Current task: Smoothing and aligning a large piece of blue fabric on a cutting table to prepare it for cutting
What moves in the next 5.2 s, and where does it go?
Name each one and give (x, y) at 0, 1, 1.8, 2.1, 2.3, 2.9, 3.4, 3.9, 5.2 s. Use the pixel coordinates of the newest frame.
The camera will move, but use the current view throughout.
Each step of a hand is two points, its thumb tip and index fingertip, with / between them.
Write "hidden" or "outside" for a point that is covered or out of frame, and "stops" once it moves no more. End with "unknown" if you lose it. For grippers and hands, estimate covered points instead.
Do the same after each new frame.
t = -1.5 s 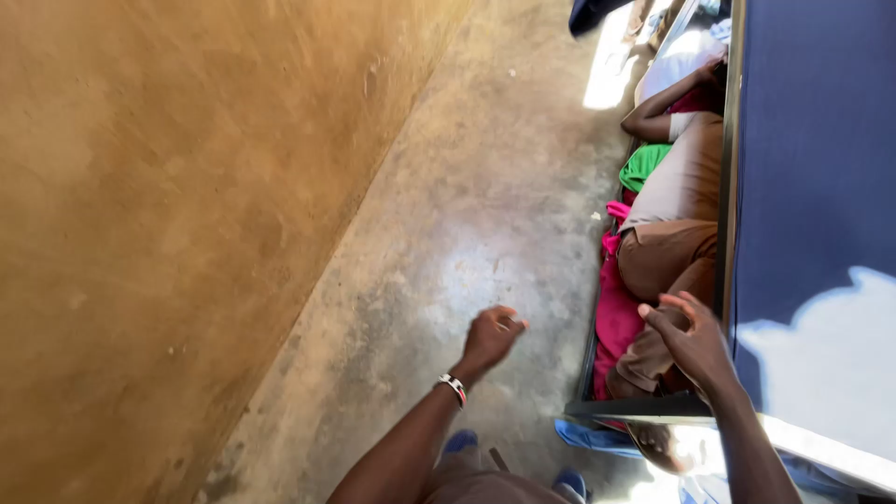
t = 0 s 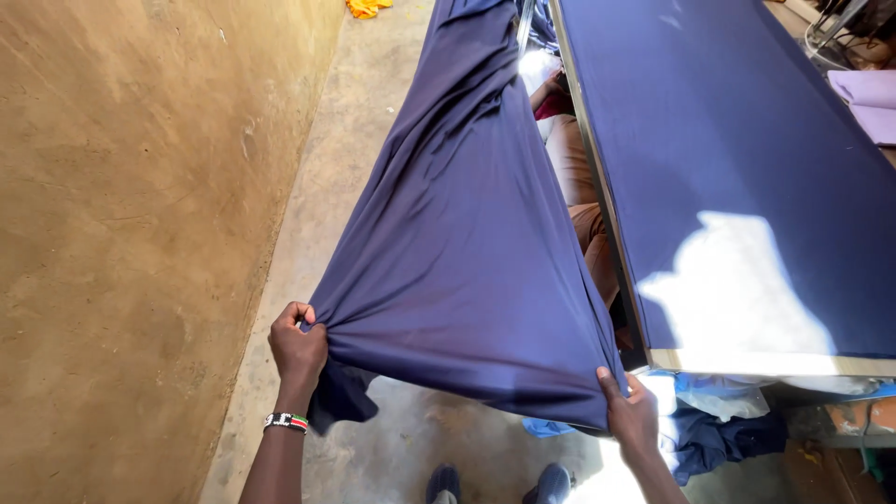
large navy blue fabric: (462, 245) (510, 236) (331, 196) (366, 236) (443, 236) (487, 213) (471, 261) (459, 257) (532, 389)
left hand: (314, 332)/(314, 326) (439, 314)/(446, 324) (53, 329)/(170, 273) (122, 366)/(89, 362) (390, 323)/(378, 318) (494, 347)/(495, 340) (324, 395)/(337, 386) (520, 322)/(512, 332) outside
right hand: (601, 367)/(603, 377) (631, 403)/(600, 389) (448, 269)/(404, 266) (543, 336)/(549, 322) (482, 339)/(490, 320) (501, 341)/(511, 360) (587, 376)/(586, 361) (490, 382)/(496, 381) outside

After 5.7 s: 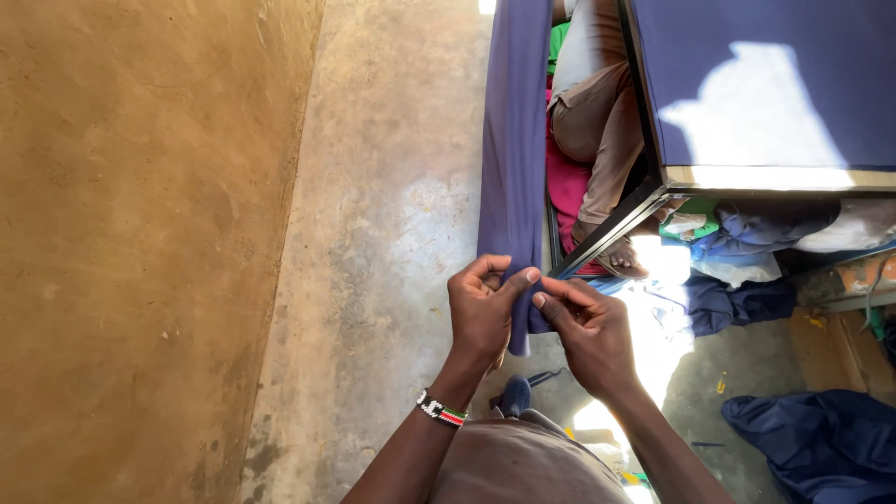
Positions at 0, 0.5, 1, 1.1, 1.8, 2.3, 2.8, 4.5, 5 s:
large navy blue fabric: (514, 147) (491, 128) (492, 123) (496, 120) (507, 118) (510, 110) (504, 97) outside outside
left hand: (528, 269)/(516, 265) (507, 251)/(505, 254) (515, 250)/(516, 254) (515, 251)/(512, 257) (511, 257)/(516, 265) (512, 252)/(522, 264) (521, 236)/(523, 249) outside unknown
right hand: (540, 295)/(540, 284) (501, 292)/(509, 281) (514, 267)/(523, 263) (516, 265)/(525, 260) (514, 274)/(523, 266) (518, 267)/(522, 262) (533, 259)/(528, 255) (537, 126)/(529, 128) (820, 129)/(827, 122)

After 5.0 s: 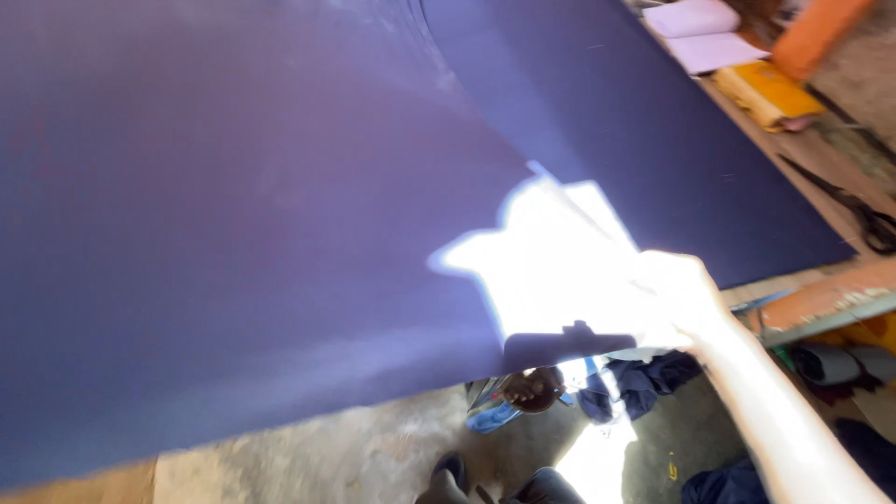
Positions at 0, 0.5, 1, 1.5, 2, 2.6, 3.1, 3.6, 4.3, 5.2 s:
large navy blue fabric: (280, 210) (583, 195) (576, 207) (581, 205) (582, 206) (593, 203) (589, 205) (594, 205) (601, 205) (644, 199)
right hand: (622, 299)/(628, 285) (881, 183)/(895, 198) (835, 224)/(836, 230) (830, 239)/(833, 242) (836, 239)/(842, 241) (842, 247)/(848, 249) (844, 246)/(850, 250) (840, 246)/(845, 250) (846, 252)/(850, 252) (842, 256)/(845, 256)

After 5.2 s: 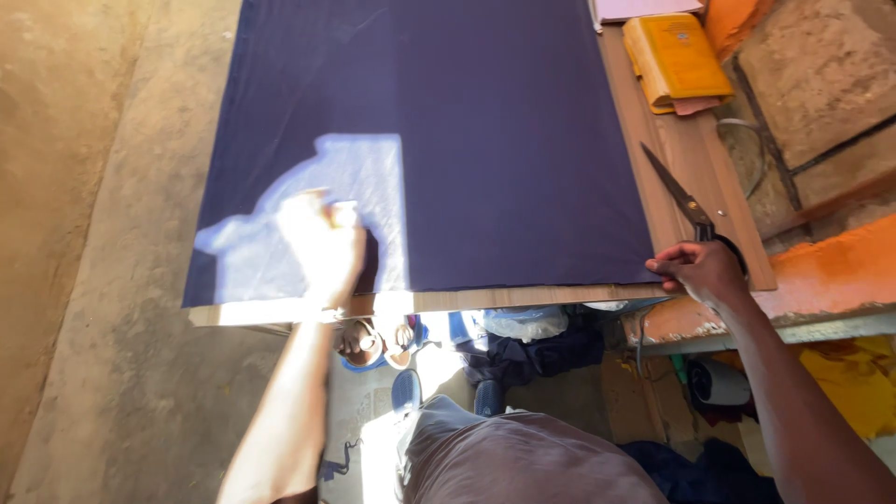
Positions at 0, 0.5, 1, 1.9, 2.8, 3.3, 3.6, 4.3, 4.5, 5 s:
large navy blue fabric: (423, 151) (415, 139) (415, 139) (415, 139) (415, 139) (450, 123) (440, 123) stops
left hand: (341, 212)/(325, 197) (543, 248)/(505, 195) (548, 245)/(509, 193) (645, 175)/(629, 135) (653, 175)/(634, 130) (652, 183)/(634, 136) (651, 186)/(631, 139) (654, 177)/(622, 136) (638, 204)/(600, 159) (613, 212)/(594, 161)
right hand: (647, 264)/(655, 264) (663, 241)/(662, 237) (581, 231)/(613, 191) (586, 228)/(619, 189) (639, 244)/(650, 239) (633, 256)/(649, 258) (635, 256)/(656, 250) (635, 266)/(662, 267) (636, 274)/(665, 274) (620, 211)/(639, 182)

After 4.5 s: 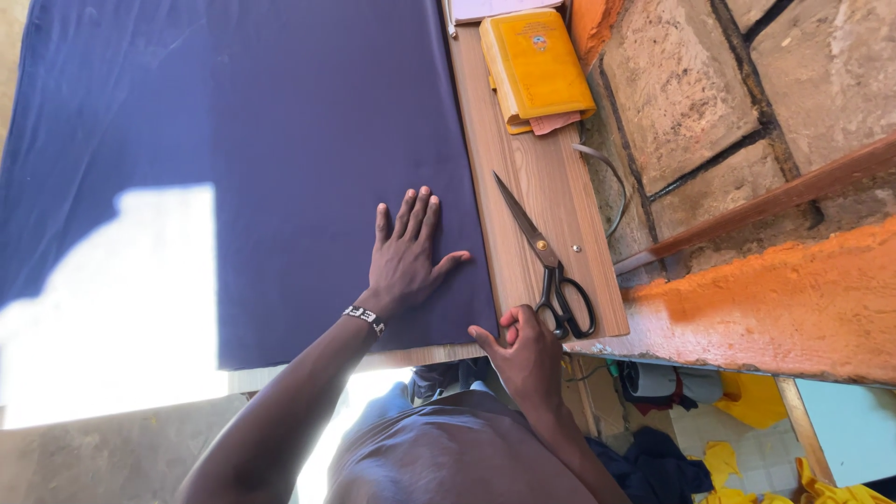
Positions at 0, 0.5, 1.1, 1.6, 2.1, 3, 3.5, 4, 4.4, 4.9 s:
left hand: (470, 255)/(434, 201) (455, 258)/(430, 202) (321, 238)/(287, 212) (61, 303)/outside (140, 194)/(79, 201) (467, 121)/(454, 67) (453, 97)/(440, 73) outside outside outside
right hand: (473, 332)/(508, 328) (411, 287)/(435, 250) (391, 297)/(417, 236) (394, 293)/(412, 235) (396, 289)/(413, 231) (391, 55)/(403, 31) (393, 38)/outside (389, 32)/outside (391, 39)/outside outside

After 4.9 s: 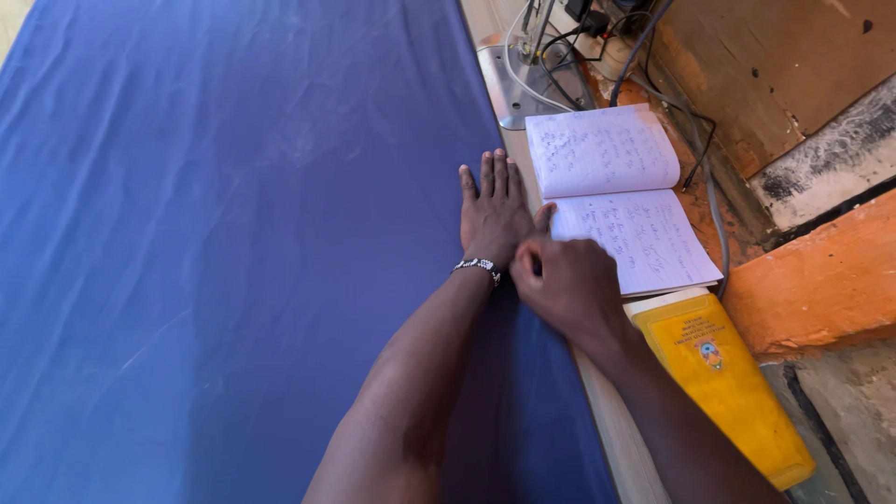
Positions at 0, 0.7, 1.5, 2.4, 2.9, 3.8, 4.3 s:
left hand: (554, 207)/(511, 162) (520, 219)/(508, 175) (553, 209)/(512, 166) stops
right hand: (515, 262)/(519, 258) (445, 158)/(489, 120) (488, 299)/(526, 240) (483, 307)/(529, 242) (483, 307)/(531, 241) (482, 306)/(533, 242) (504, 376)/(557, 316)

